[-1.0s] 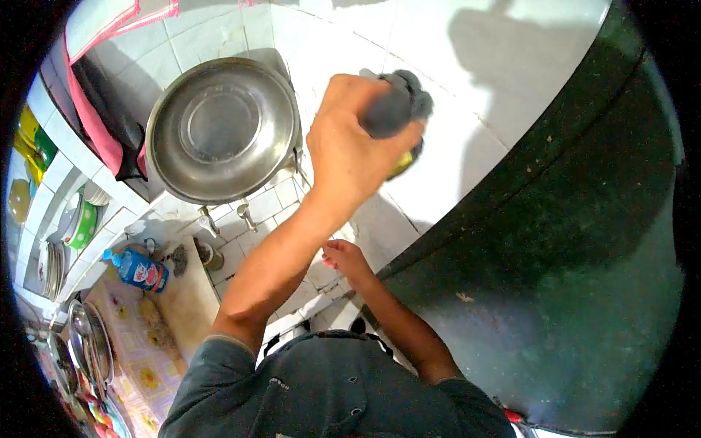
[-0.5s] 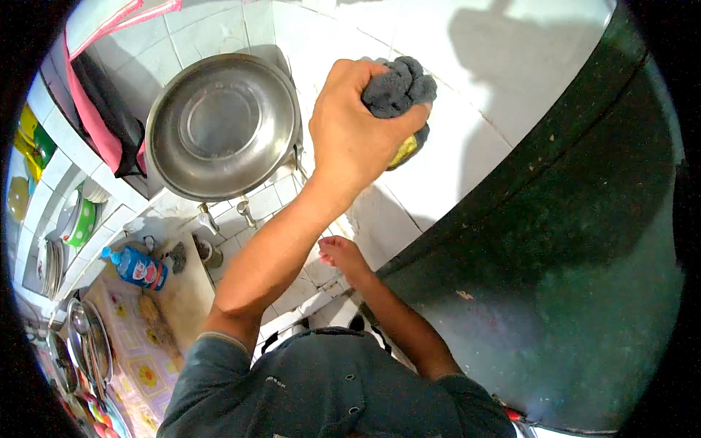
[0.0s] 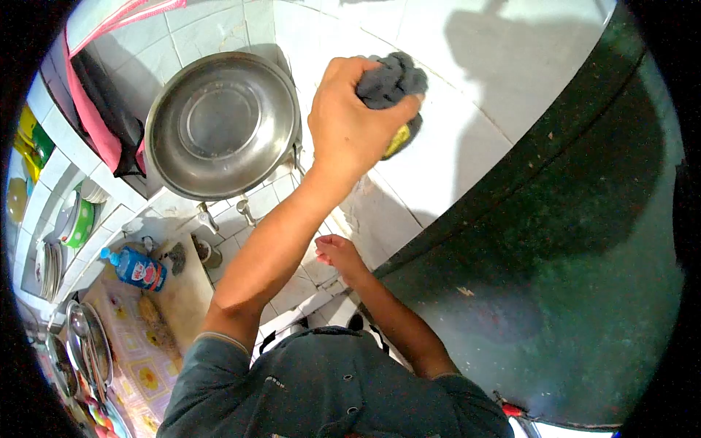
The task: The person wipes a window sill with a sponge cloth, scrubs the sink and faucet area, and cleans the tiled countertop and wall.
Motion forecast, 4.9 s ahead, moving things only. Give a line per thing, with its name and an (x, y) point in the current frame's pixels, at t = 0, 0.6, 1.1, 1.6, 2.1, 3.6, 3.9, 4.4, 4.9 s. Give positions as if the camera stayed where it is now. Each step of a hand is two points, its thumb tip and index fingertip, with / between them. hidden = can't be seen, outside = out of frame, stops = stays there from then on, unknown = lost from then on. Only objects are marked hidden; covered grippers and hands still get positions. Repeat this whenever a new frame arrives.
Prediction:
gray cloth with yellow sponge: (392, 96) (400, 102) (384, 97) (408, 106) (393, 99) outside outside (365, 45) (334, 62)
left hand: (413, 97)/(380, 77) (414, 100)/(380, 83) (402, 97)/(371, 80) (430, 107)/(396, 81) (413, 105)/(383, 75) outside outside (368, 64)/(358, 35) (343, 67)/(326, 47)
right hand: (317, 240)/(316, 241) (320, 242)/(320, 244) (406, 201)/(413, 194) (516, 105)/(512, 88) (527, 100)/(525, 86) (449, 67)/(434, 46) (448, 64)/(434, 44) (450, 69)/(433, 49) (447, 69)/(433, 50)

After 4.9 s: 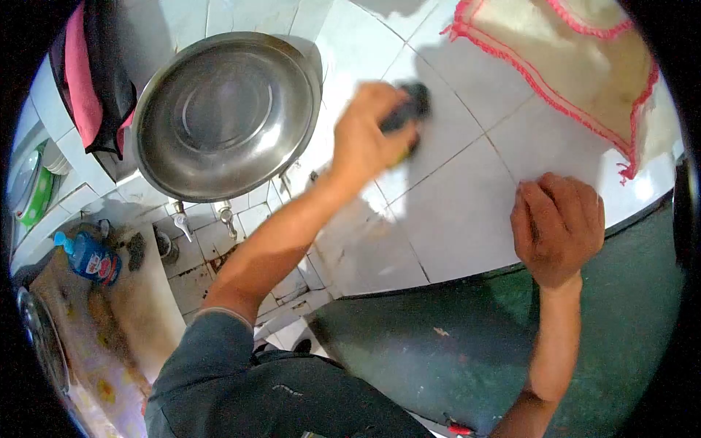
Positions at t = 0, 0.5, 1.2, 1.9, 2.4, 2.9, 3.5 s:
gray cloth with yellow sponge: (404, 115) (402, 99) (401, 74) (386, 136) (366, 149) (380, 240) (282, 289)
left hand: (411, 124)/(401, 94) (416, 101)/(401, 76) (411, 83)/(396, 62) (395, 142)/(382, 119) (376, 148)/(361, 133) (384, 255)/(380, 231) (286, 282)/(280, 275)
right hand: (526, 195)/(530, 184) (528, 193)/(533, 183) (530, 198)/(533, 186) (532, 195)/(534, 185) (530, 196)/(533, 185) (535, 195)/(535, 184) (279, 189)/(277, 188)

